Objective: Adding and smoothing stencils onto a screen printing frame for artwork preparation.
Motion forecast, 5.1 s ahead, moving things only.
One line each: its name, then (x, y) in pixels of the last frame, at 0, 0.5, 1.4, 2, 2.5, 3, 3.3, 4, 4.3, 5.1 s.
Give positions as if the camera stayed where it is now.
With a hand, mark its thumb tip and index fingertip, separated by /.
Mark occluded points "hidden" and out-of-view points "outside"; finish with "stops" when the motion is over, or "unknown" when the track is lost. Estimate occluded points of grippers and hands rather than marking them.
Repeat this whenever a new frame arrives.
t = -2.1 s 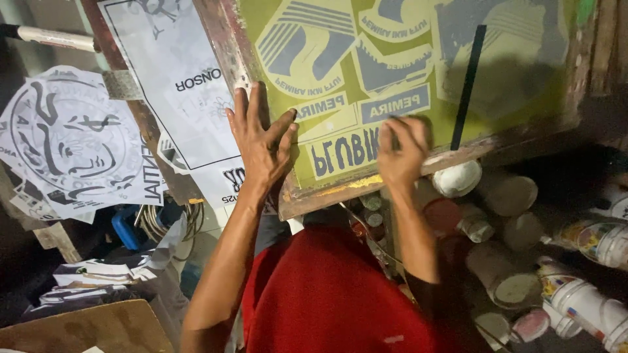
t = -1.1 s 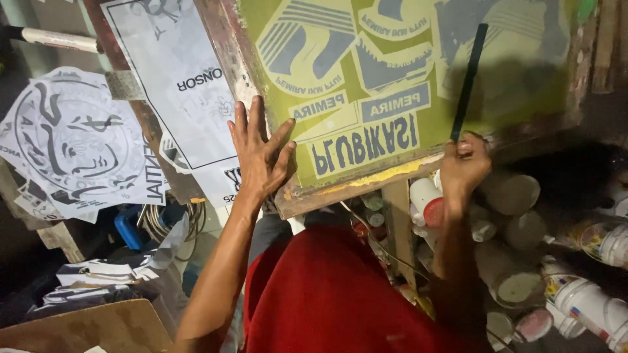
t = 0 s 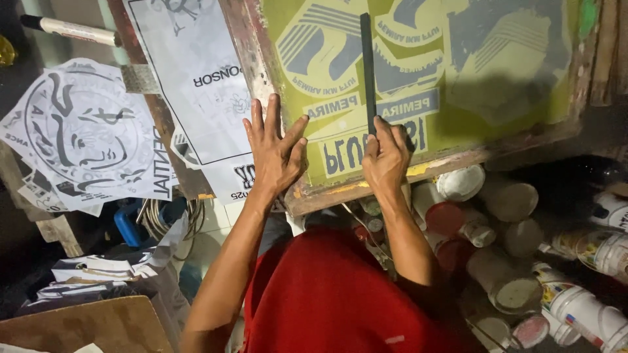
thin black scraper strip: (369, 78) (348, 86) (290, 102) (495, 105) (496, 91) (498, 90) (498, 90) (496, 92) (495, 93) (455, 65)
left hand: (305, 139)/(311, 118) (304, 141)/(310, 119) (282, 137)/(275, 106) (338, 140)/(333, 118) (350, 141)/(350, 116) (399, 148)/(391, 116) (400, 148)/(392, 115) (379, 132)/(373, 104) (375, 113)/(382, 100) (376, 114)/(379, 108)
right hand: (373, 136)/(373, 119) (356, 139)/(355, 127) (304, 158)/(302, 142) (468, 153)/(481, 144) (471, 146)/(483, 136) (418, 134)/(429, 104) (417, 133)/(429, 104) (461, 137)/(476, 120) (469, 143)/(486, 131) (436, 132)/(444, 119)

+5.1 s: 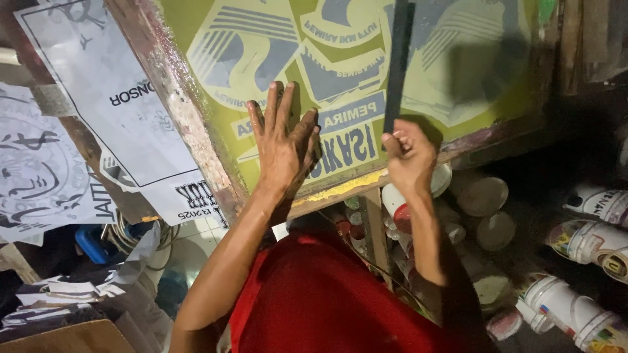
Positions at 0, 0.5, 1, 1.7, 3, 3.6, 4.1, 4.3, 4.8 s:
thin black scraper strip: (396, 67) (414, 72) (414, 72) (413, 75) (359, 103) (354, 88) (314, 120) (238, 126) (187, 91)
left hand: (316, 126)/(318, 118) (347, 163)/(341, 132) (351, 163)/(340, 129) (270, 142)/(268, 120) (301, 126)/(311, 120) (302, 128)/(311, 120) (206, 152)/(189, 135) (167, 184)/(146, 173) (192, 203)/(176, 189)
right hand: (385, 139)/(392, 125) (373, 142)/(390, 115) (357, 143)/(371, 112) (395, 113)/(411, 100) (368, 133)/(365, 125) (352, 126)/(354, 110) (324, 158)/(327, 141) (257, 171)/(259, 151) (215, 146)/(221, 116)

